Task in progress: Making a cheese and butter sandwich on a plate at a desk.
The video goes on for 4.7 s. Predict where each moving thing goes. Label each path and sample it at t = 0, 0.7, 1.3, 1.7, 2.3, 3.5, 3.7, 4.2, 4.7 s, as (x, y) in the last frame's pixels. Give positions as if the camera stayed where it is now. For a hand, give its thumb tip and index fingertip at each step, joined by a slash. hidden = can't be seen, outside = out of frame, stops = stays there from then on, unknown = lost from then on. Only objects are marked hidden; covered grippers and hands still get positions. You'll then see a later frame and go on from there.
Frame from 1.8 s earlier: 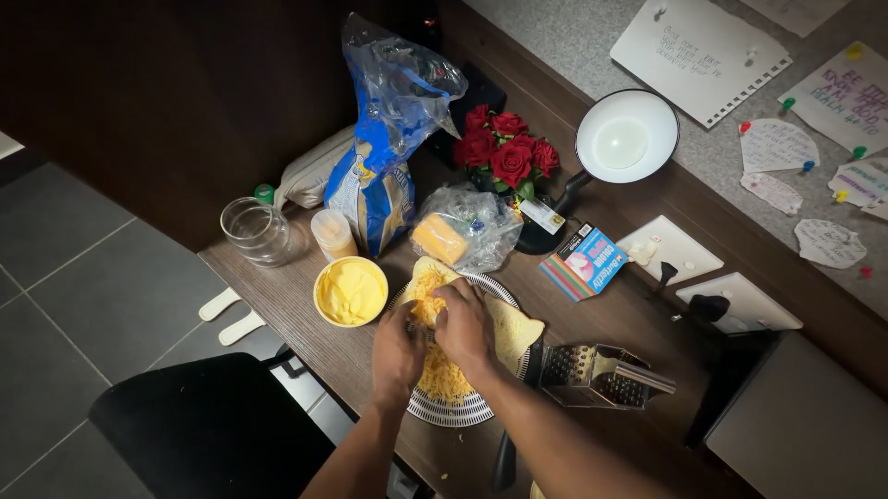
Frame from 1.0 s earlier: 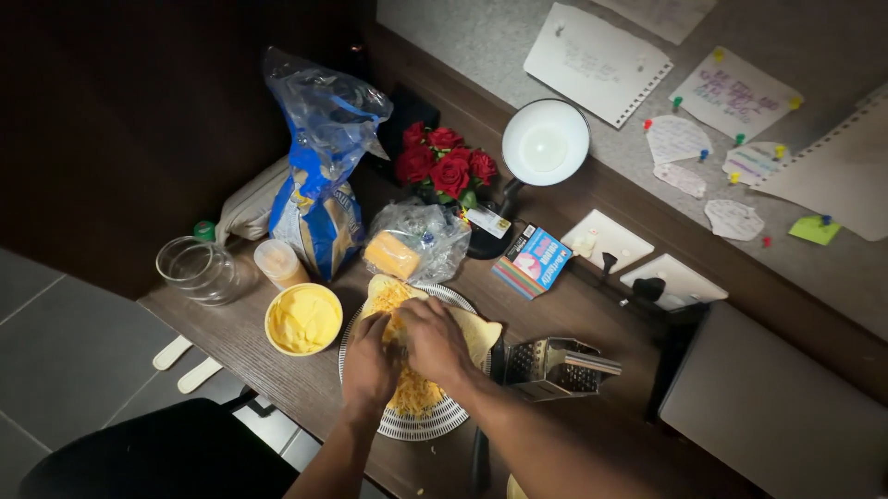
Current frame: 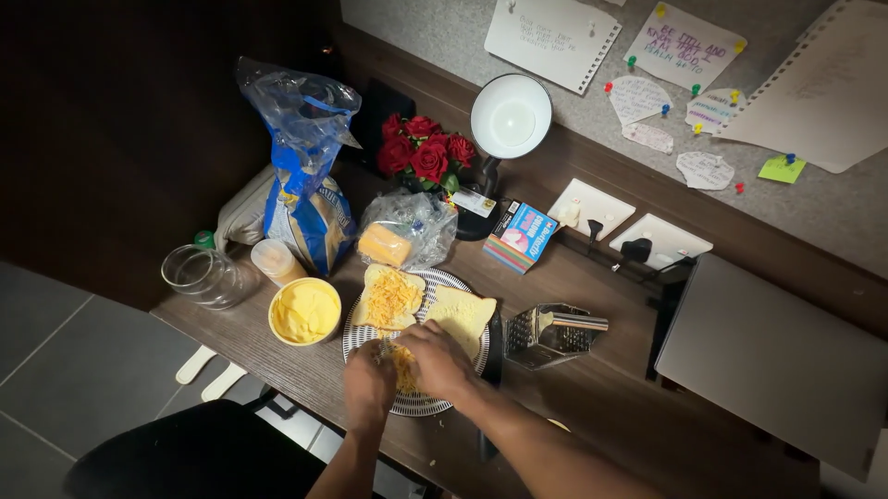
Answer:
grated orange cheese: (402, 367) (404, 353) (398, 347) (397, 349) (390, 343) (392, 339) (392, 343) (400, 348) (383, 344)
left hand: (386, 355)/(376, 341) (386, 343)/(381, 340) (379, 327)/(370, 322) (384, 338)/(370, 322) (393, 353)/(375, 332) (383, 351)/(374, 333) (385, 349)/(373, 332) (380, 345)/(371, 330) (375, 349)/(363, 328)
right hand: (421, 365)/(400, 343) (404, 338)/(401, 325) (411, 325)/(397, 315) (410, 330)/(391, 312) (408, 349)/(394, 327) (396, 325)/(373, 301) (388, 317)/(364, 296) (388, 307)/(370, 269) (394, 337)/(365, 313)

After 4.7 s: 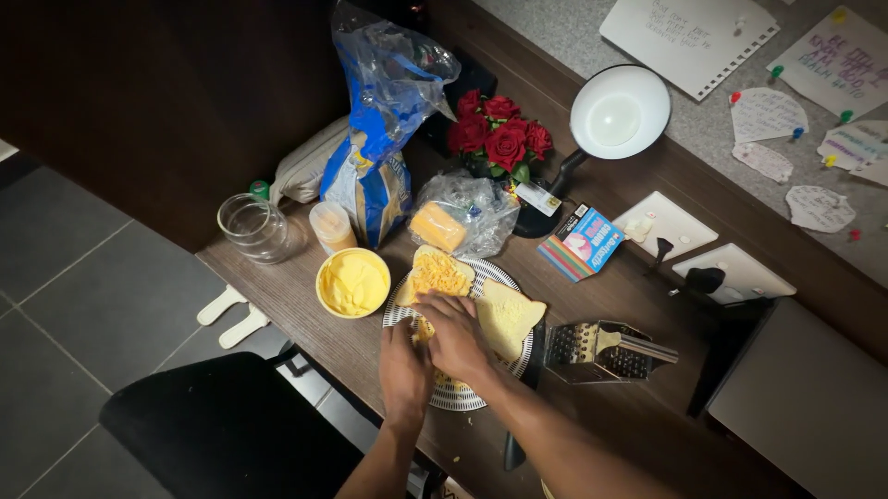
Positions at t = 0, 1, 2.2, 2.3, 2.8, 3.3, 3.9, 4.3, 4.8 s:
grated orange cheese: (427, 340) (439, 360) (446, 368) (450, 367) (468, 339) (449, 357) (433, 351) (436, 358) (476, 340)
left hand: (419, 344)/(410, 320) (427, 374)/(420, 339) (431, 369)/(423, 346) (434, 370)/(425, 348) (446, 364)/(437, 345) (437, 368)/(423, 337) (421, 364)/(413, 339) (435, 372)/(430, 354) (449, 362)/(441, 345)
right hand: (441, 336)/(416, 305) (448, 395)/(455, 345) (455, 371)/(448, 359) (462, 366)/(459, 353) (494, 316)/(493, 295) (489, 352)/(484, 326) (452, 388)/(433, 368) (455, 383)/(440, 372) (479, 348)/(477, 331)

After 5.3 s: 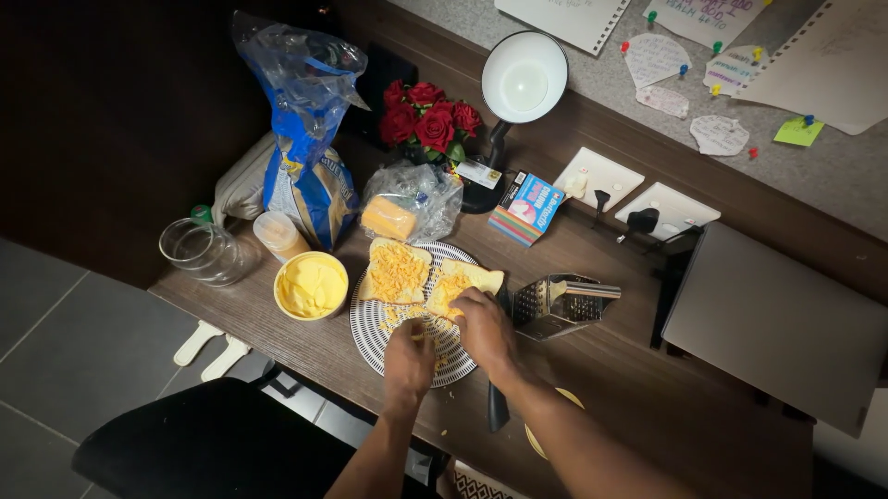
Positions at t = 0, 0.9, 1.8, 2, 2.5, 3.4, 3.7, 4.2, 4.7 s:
left hand: (429, 335)/(419, 322) (407, 344)/(393, 324) (410, 352)/(393, 319) (407, 349)/(395, 323) (409, 344)/(393, 310) (396, 340)/(389, 319) (404, 340)/(394, 325) (395, 346)/(390, 330) (418, 346)/(412, 328)
right hand: (459, 320)/(451, 306) (431, 354)/(433, 320) (439, 351)/(436, 320) (433, 361)/(447, 324) (424, 338)/(418, 303) (432, 353)/(409, 323) (421, 352)/(405, 328) (423, 357)/(409, 354) (445, 330)/(444, 317)

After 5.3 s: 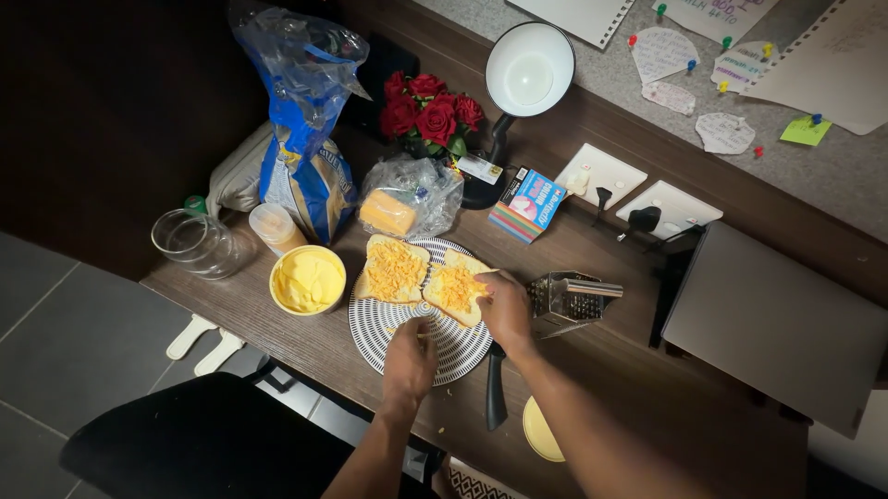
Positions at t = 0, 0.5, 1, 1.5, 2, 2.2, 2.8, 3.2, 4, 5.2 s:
left hand: (431, 338)/(426, 321) (431, 339)/(426, 323) (395, 347)/(393, 322) (387, 352)/(383, 326) (379, 346)/(377, 322) (381, 347)/(376, 322) (387, 347)/(378, 326) (389, 346)/(380, 327) (395, 340)/(385, 322) (455, 296)/(445, 305)
right hand: (479, 301)/(476, 278) (476, 312)/(469, 296) (440, 364)/(430, 339) (425, 346)/(417, 335) (418, 354)/(397, 345) (423, 359)/(414, 355) (449, 316)/(439, 311) (489, 276)/(483, 265) (493, 284)/(498, 256) (479, 258)/(477, 252)

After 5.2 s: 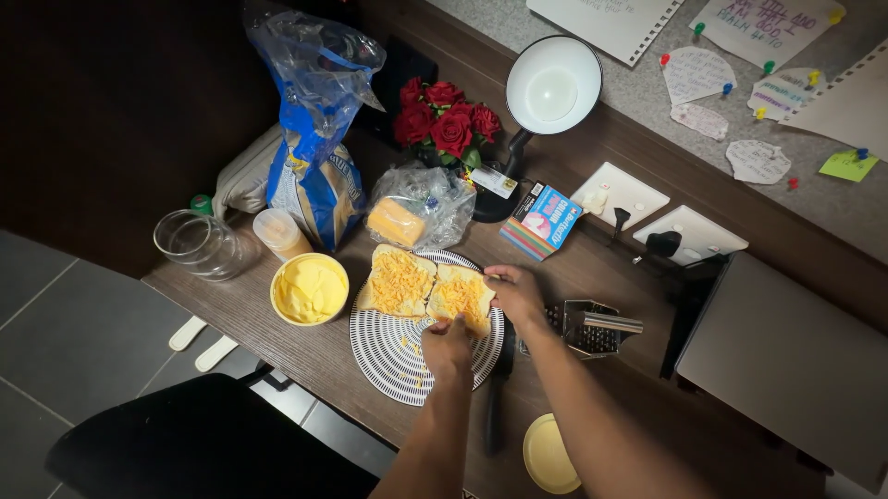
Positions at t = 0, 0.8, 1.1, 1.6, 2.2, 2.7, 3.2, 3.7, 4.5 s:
buttered white bread slice: (462, 298) (461, 298) (446, 291) (404, 283) stops
grated orange cheese: (459, 298) (459, 298) (442, 293) (395, 286) (380, 290) hidden hidden hidden hidden
left hand: (459, 316)/(448, 324) (447, 321)/(447, 324) (434, 320)/(444, 314) (401, 314)/(419, 307) (416, 303)/(412, 315) (401, 309)/(415, 320) (382, 305)/(384, 314) (377, 307)/(359, 315) (391, 303)/(386, 313)
right hand: (486, 278)/(485, 271) (492, 271)/(483, 265) (470, 256)/(461, 254) (400, 248)/(414, 240) (387, 262)/(403, 243) (418, 286)/(420, 263) (421, 293)/(418, 268) (414, 320)/(403, 294) (419, 274)/(426, 245)

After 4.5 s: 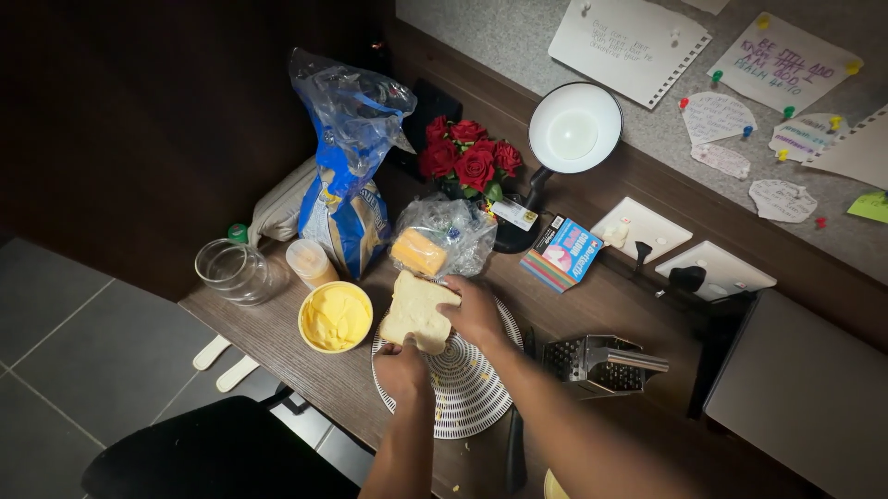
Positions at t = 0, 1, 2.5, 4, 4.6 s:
buttered white bread slice: (418, 315) (440, 338) hidden (439, 369) (439, 369)
buttered white bread slice: (420, 312) (442, 336) (422, 328) stops
black kitchen knife: (519, 413) (519, 413) (519, 413) (519, 413) (502, 433)
left hand: (411, 335)/(405, 345) (429, 346)/(408, 339) (468, 342)/(430, 315) (522, 464)/(511, 451) (490, 453)/(503, 474)
right hand: (439, 307)/(447, 278) (452, 349)/(467, 318) (437, 354)/(431, 313) (510, 450)/(516, 450) (516, 464)/(507, 467)

